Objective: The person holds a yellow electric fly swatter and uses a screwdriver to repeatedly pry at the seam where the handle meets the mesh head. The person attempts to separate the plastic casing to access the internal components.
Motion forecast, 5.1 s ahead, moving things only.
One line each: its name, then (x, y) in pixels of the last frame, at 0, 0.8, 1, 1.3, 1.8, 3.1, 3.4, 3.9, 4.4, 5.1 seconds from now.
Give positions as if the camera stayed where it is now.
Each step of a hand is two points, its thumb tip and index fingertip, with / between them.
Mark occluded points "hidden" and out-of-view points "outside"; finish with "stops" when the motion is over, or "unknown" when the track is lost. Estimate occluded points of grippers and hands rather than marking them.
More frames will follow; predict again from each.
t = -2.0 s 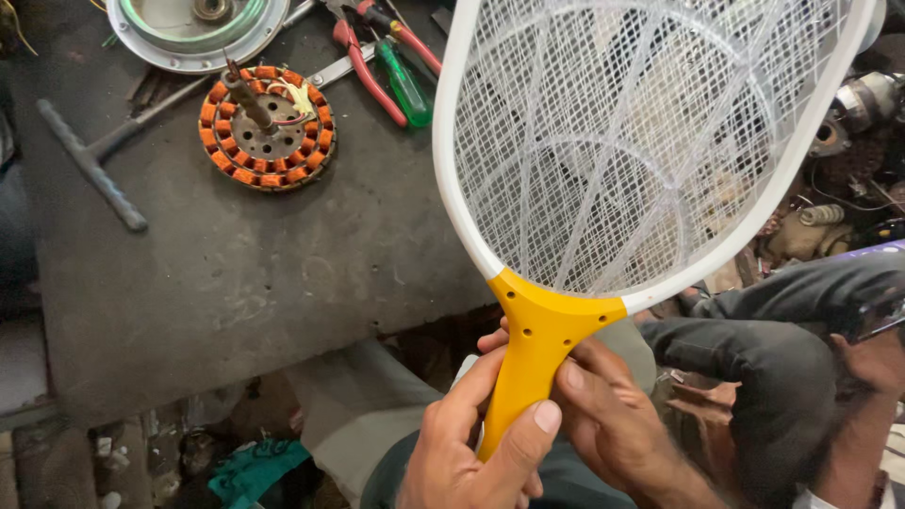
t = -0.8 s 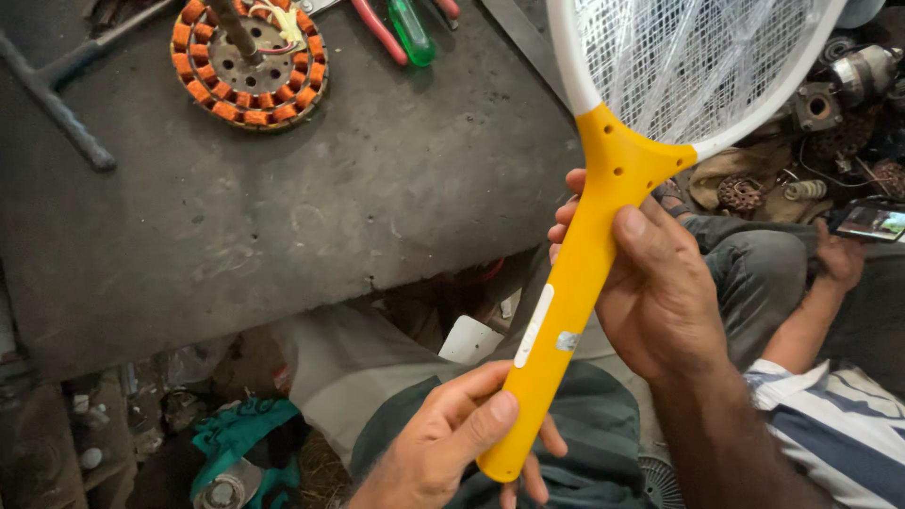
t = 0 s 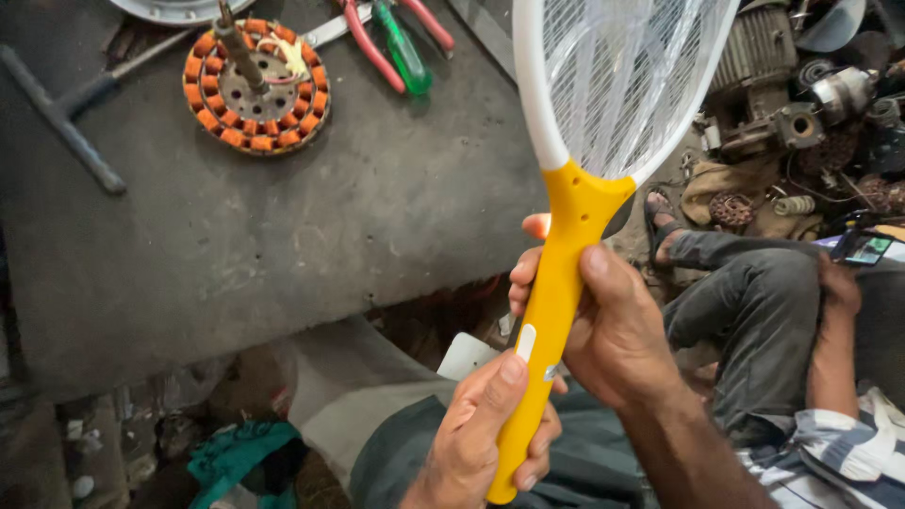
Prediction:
yellow and white electric fly swatter: (585, 194) (579, 210) (582, 211) (583, 214) (591, 213) (600, 196) (604, 200) (609, 198) (579, 208) (648, 163)
left hand: (507, 354)/(556, 390) (548, 380)/(523, 343) (544, 378)/(520, 343) (541, 372)/(520, 338) (545, 366)/(523, 335) (548, 374)/(530, 327) (550, 372)/(531, 322) (518, 341)/(483, 280) (502, 231)/(541, 180) (585, 330)/(567, 309)
right hand: (600, 251)/(535, 226) (597, 249)/(523, 239) (588, 255)/(525, 238) (595, 254)/(531, 240) (610, 250)/(537, 233) (619, 236)/(546, 219) (616, 240)/(547, 227) (623, 235)/(556, 223) (597, 257)/(527, 250) (662, 204)/(594, 198)

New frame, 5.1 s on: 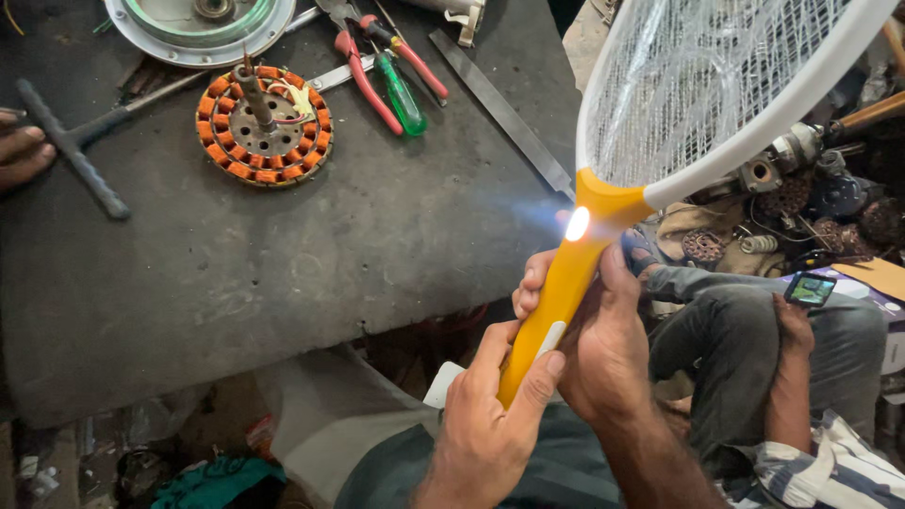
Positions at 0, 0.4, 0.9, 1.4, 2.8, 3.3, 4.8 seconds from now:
yellow and white electric fly swatter: (608, 202) (607, 198) (594, 191) (587, 193) (563, 203) (561, 189) (557, 190)
left hand: (555, 353)/(540, 334) (549, 360)/(537, 333) (550, 362)/(533, 339) (542, 353)/(529, 333) (494, 353)/(533, 334) (514, 363)/(530, 342) (530, 372)/(511, 324)
right hand: (622, 239)/(563, 232) (619, 238)/(558, 218) (611, 234)/(552, 213) (593, 230)/(545, 217) (547, 266)/(529, 221) (547, 312)/(529, 221) (575, 244)/(516, 235)

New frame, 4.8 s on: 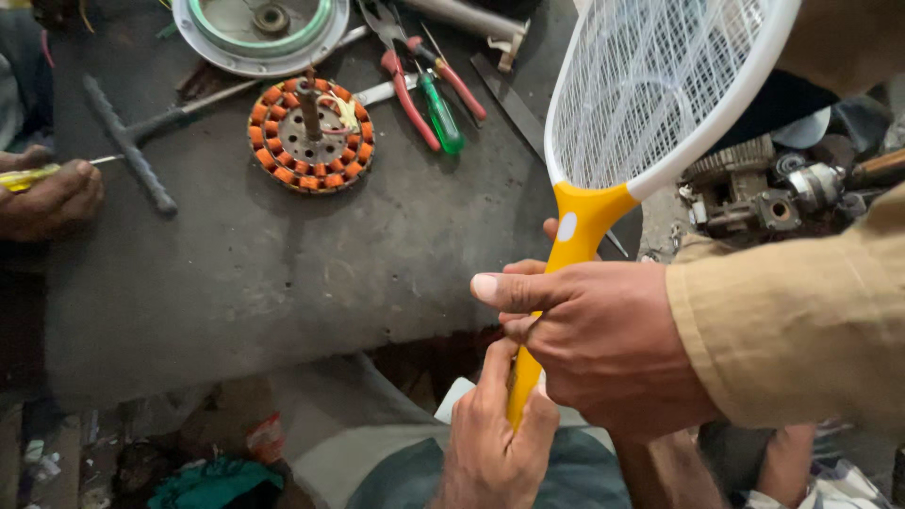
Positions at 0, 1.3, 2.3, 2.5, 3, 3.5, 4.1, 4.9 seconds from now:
yellow and white electric fly swatter: (590, 202) (596, 205) (478, 188) (449, 206) (394, 254) (439, 280) (434, 289) (442, 300)
clear screwdriver with red cap: hidden (730, 348) (730, 348) (730, 348) (734, 356) (726, 259) (532, 277) (524, 281)
left hand: (548, 380)/(530, 331) (552, 374)/(530, 341) (457, 353)/(462, 354) (430, 360)/(432, 355) (380, 352)/(383, 364) (389, 412)/(437, 433) (411, 405)/(461, 433) (415, 415)/(464, 448)
right hand: (601, 258)/(542, 243) (564, 334)/(560, 225) (626, 340)/(618, 306) (728, 366)/(712, 358) (769, 358)/(757, 351) (726, 279)/(787, 232) (495, 287)/(533, 245) (474, 300)/(500, 252)

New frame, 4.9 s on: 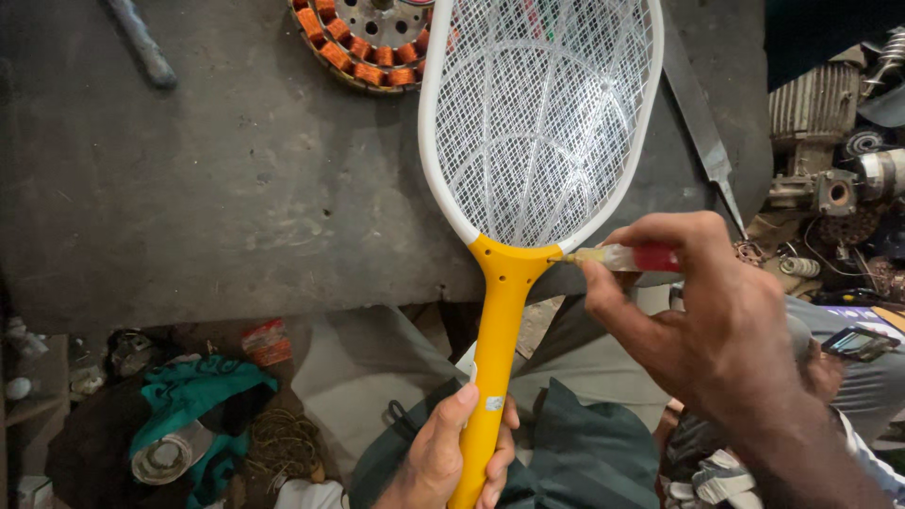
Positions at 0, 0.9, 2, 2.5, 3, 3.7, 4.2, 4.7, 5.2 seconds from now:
yellow and white electric fly swatter: (513, 260) (508, 259) (509, 247) (511, 248) (508, 244) (507, 224) (507, 231) (507, 242) (508, 252)
clear screwdriver with red cap: (615, 257) (577, 267) (558, 248) (557, 248) (557, 245) hidden hidden hidden hidden
left hand: (466, 384)/(509, 425) (462, 387)/(507, 419) (465, 370)/(510, 407) (464, 365)/(507, 405) (464, 365)/(506, 402) (458, 351)/(501, 378) unknown
right hand: (587, 277)/(644, 226) (593, 286)/(600, 261) (593, 276)/(599, 254) (582, 280)/(585, 247) (611, 287)/(610, 267) (618, 281)/(601, 244) (544, 302)/(556, 294) (576, 306)/(590, 278) (594, 285)/(575, 240)

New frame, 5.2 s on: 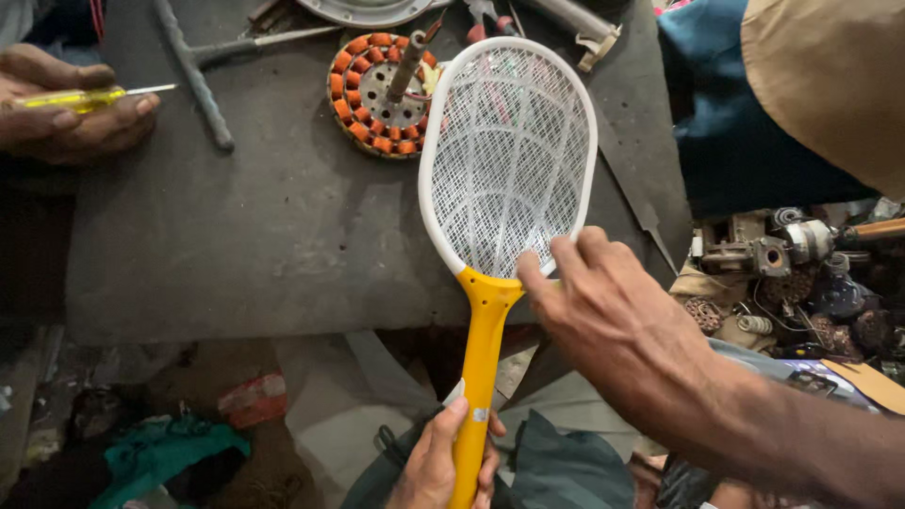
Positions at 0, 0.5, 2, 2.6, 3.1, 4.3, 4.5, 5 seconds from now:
yellow and white electric fly swatter: (492, 288) (499, 286) (484, 296) (464, 297) (479, 303) (487, 294) (491, 300) (485, 303)
clear screwdriver with red cap: hidden hidden (581, 272) (511, 289) (500, 293) (475, 287) (482, 292) (483, 295)
left hand: (458, 395)/(497, 432) (463, 396)/(501, 432) (472, 373)/(450, 350) (565, 491)/(574, 438) (492, 411)/(475, 369) (495, 408)/(463, 359) (498, 413)/(466, 361) (496, 401)/(493, 378)
right hand: (566, 315)/(549, 276) (586, 319)/(568, 285) (565, 290)/(568, 261) (500, 297)/(511, 264) (504, 317)/(497, 286) (524, 318)/(484, 273) (532, 330)/(496, 287) (532, 329)/(513, 302)

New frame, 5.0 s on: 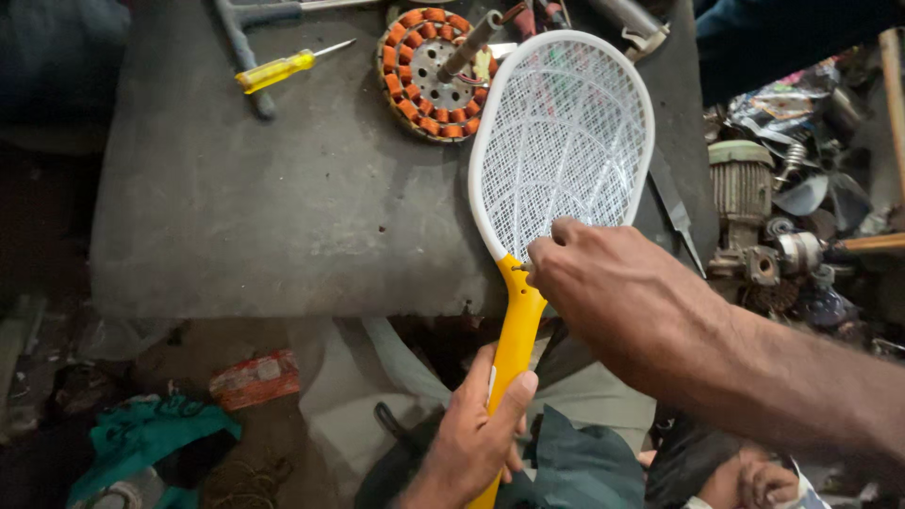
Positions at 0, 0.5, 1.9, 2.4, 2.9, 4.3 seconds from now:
yellow and white electric fly swatter: (523, 277) (529, 276) (534, 274) stops
clear screwdriver with red cap: (527, 267) (528, 266) (614, 339) (591, 316) (577, 309) (561, 288)
left hand: (530, 376)/(517, 354) (534, 378)/(531, 355) (529, 344)/(526, 362) (536, 344)/(532, 357) stops
right hand: (578, 305)/(559, 276) (581, 301)/(549, 266) (588, 344)/(602, 312) (577, 332)/(583, 301) (575, 334)/(592, 322) (604, 331)/(585, 290)

